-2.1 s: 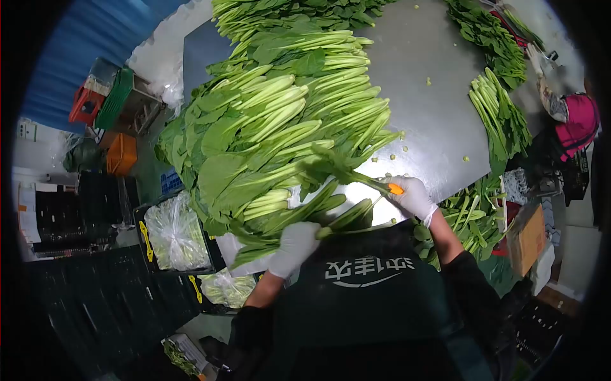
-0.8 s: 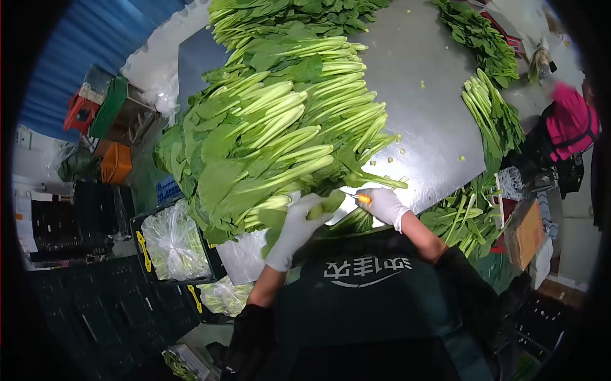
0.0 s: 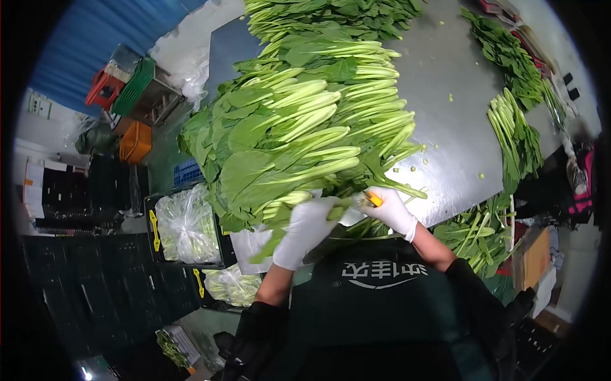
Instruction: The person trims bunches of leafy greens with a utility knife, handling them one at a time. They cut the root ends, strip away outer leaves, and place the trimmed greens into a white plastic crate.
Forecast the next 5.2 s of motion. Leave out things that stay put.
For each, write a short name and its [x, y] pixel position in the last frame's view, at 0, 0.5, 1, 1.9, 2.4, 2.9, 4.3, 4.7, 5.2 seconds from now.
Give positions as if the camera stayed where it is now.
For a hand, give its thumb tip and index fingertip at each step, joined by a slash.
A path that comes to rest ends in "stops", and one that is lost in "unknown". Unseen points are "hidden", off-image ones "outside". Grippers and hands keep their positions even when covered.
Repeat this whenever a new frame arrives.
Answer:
orange utility knife: [373, 198] [396, 179] [382, 191] [381, 173] [388, 189] [389, 226] [522, 118] [423, 145] [421, 172]
bunch of leafy greens: [304, 224] [303, 176] [324, 216] [342, 217] [253, 201] [247, 186] [526, 122] hidden hidden
bunch of leafy greens: hidden hidden hidden hidden hidden hidden hidden [290, 105] [338, 187]
left hand: [342, 215]/[341, 201] [340, 162]/[339, 161] [344, 200]/[341, 182] [360, 198]/[357, 183] [196, 180]/[193, 171] [178, 183]/[183, 171] [390, 185]/[391, 178] [333, 108]/[325, 89] [379, 180]/[369, 161]
right hand: [360, 208]/[363, 202] [387, 184]/[391, 173] [377, 195]/[374, 177] [360, 190]/[361, 177] [388, 197]/[389, 178] [391, 229]/[387, 220] [519, 123]/[527, 112] [415, 149]/[416, 136] [409, 172]/[408, 160]

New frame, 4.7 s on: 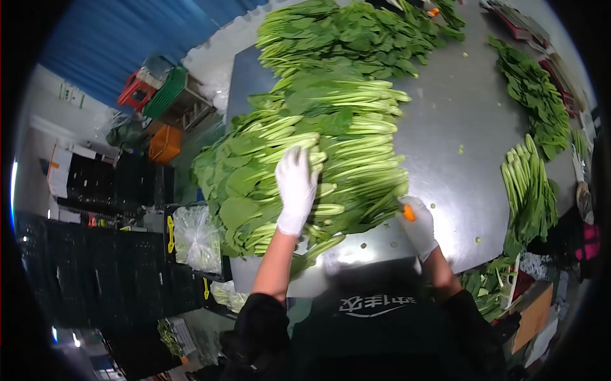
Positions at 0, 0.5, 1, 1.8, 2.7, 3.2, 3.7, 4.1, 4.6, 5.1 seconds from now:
orange utility knife: [408, 211] [391, 245] [357, 264] [372, 260] [371, 252] [325, 239] [382, 220] [337, 246] [403, 280] [335, 258]
bunch of leafy greens: [272, 167] [299, 252] [303, 265] [277, 236] [321, 270] [308, 250] [284, 222] [276, 232] [231, 244] [249, 257]
left hand: [316, 170]/[307, 152] [339, 252]/[330, 234] [340, 263]/[330, 250] [320, 234]/[312, 226] [343, 257]/[339, 240] [258, 202]/[276, 184] [228, 187]/[233, 175] [220, 200]/[224, 183] [177, 230]/[178, 223] [186, 235]/[188, 227]
right hand: [398, 215]/[402, 201] [377, 244]/[382, 231] [350, 264]/[353, 251] [360, 260]/[365, 248] [351, 253]/[352, 242] [305, 251]/[307, 235] [362, 222]/[362, 212] [314, 256]/[319, 237] [392, 292]/[391, 278] [318, 265]/[316, 253]

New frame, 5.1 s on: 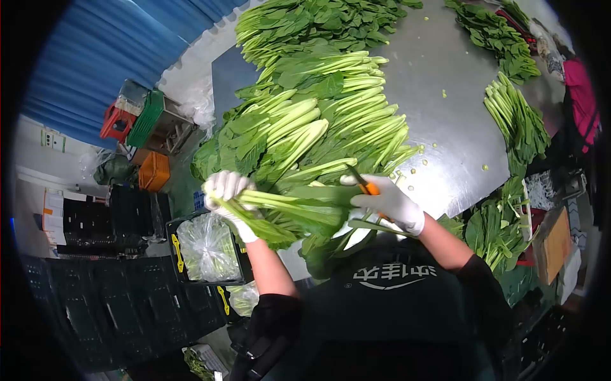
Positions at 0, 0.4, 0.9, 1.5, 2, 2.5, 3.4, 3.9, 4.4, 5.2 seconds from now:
orange utility knife: [368, 189] [395, 174] [411, 167] [393, 168] [412, 183] [403, 194] [339, 134] [342, 149] [392, 184] [415, 180]
bunch of leafy greens: [282, 208] [325, 221] [276, 243] [337, 245] [334, 217] [347, 209] [323, 230] [346, 226] [353, 207] [263, 188]
left hand: [207, 200]/[209, 191] [295, 180]/[303, 180] [267, 220]/[265, 208] [341, 238]/[336, 226] [383, 206]/[387, 185] [377, 195]/[367, 184] [324, 206]/[316, 195] [338, 211]/[328, 200] [371, 200]/[359, 180] [195, 198]/[185, 165]
right hand: [354, 200]/[347, 191] [376, 185]/[369, 181] [403, 177]/[406, 164] [380, 167]/[380, 175] [404, 185]/[402, 193] [400, 196]/[400, 186] [339, 140]/[334, 125] [329, 160]/[329, 150] [381, 188]/[381, 165] [409, 186]/[410, 180]

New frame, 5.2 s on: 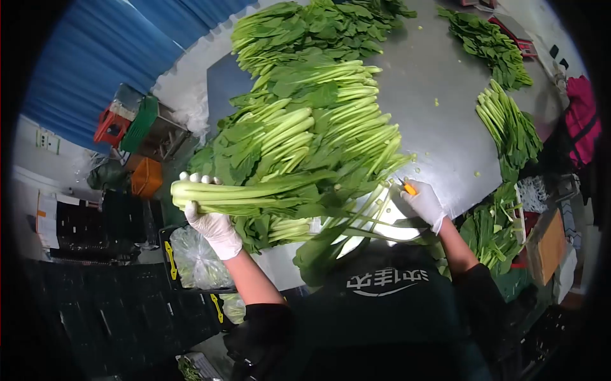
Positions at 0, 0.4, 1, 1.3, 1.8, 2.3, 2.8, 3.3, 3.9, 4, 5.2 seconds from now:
orange utility knife: [409, 188] [410, 186] [420, 182] [511, 134] [508, 130] [385, 215] [505, 242] [410, 208] [370, 192] [361, 188] [360, 204]
bunch of leafy greens: [258, 196] [262, 207] [383, 190] [490, 134] [504, 124] stops
loose stripped leaves: [339, 238] [339, 238] [339, 238] [339, 238] [339, 238] [340, 240] [474, 230] [465, 239] hidden hidden hidden
left hand: [192, 206]/[181, 173] [197, 233]/[178, 212] [368, 136]/[372, 133] [390, 159]/[394, 158] [344, 214]/[343, 209] [340, 236]/[338, 232] [327, 236]/[326, 229] [340, 214]/[332, 198] [320, 204]/[317, 197] [327, 214]/[322, 208] [328, 213]/[318, 199]
right hand: [402, 193]/[403, 188] [402, 191]/[403, 182] [405, 204]/[402, 189] [501, 139]/[506, 123] [502, 129]/[511, 113] [374, 221]/[369, 206] [501, 249]/[508, 237] [401, 212]/[405, 200] [355, 193]/[351, 186] [346, 189]/[341, 186] [350, 209]/[349, 195]

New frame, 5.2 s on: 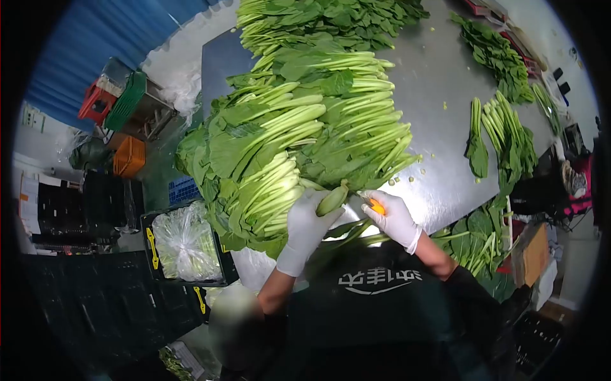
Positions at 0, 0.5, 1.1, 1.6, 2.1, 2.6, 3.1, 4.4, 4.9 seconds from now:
orange utility knife: [375, 205] [375, 216] [386, 200] [388, 195] [370, 208] [385, 215] [376, 202] [438, 195] [434, 200]
bunch of leafy greens: [310, 214] [331, 230] [301, 198] [267, 142] [329, 217] [339, 221] [333, 217] [255, 202] [259, 121]
left hand: [341, 213]/[331, 196] [355, 227]/[347, 212] [331, 193]/[323, 182] [309, 122]/[304, 111] [345, 213]/[332, 197] [358, 223]/[350, 203] [348, 213]/[340, 197] [264, 190]/[264, 173] [306, 96]/[305, 96]
right hand: [364, 209]/[363, 194] [373, 222]/[371, 216] [370, 205]/[367, 200] [377, 200]/[380, 188] [366, 213]/[360, 193] [378, 219]/[379, 219] [359, 209]/[359, 197] [418, 204]/[421, 199] [424, 205]/[432, 189]

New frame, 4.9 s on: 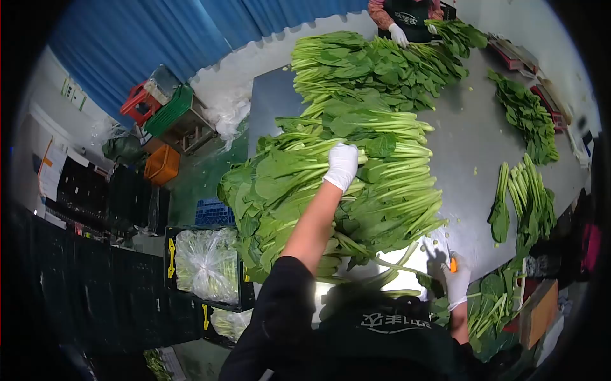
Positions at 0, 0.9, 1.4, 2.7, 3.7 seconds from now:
orange utility knife: [453, 264] [405, 258] [417, 260] [373, 281] [483, 311]
bunch of leafy greens: [305, 171] [358, 275] [338, 285] [280, 242] [458, 236]
loose stripped leaves: [368, 281] [368, 281] [368, 281] [360, 289] [465, 307]
left hand: [352, 155]/[351, 154] [378, 271]/[371, 251] [358, 272]/[359, 260] [225, 222]/[224, 205] [442, 202]/[435, 190]
right hand: [443, 268]/[452, 254] [387, 260]/[390, 249] [414, 264]/[418, 252] [368, 299]/[370, 257] [483, 313]/[487, 303]

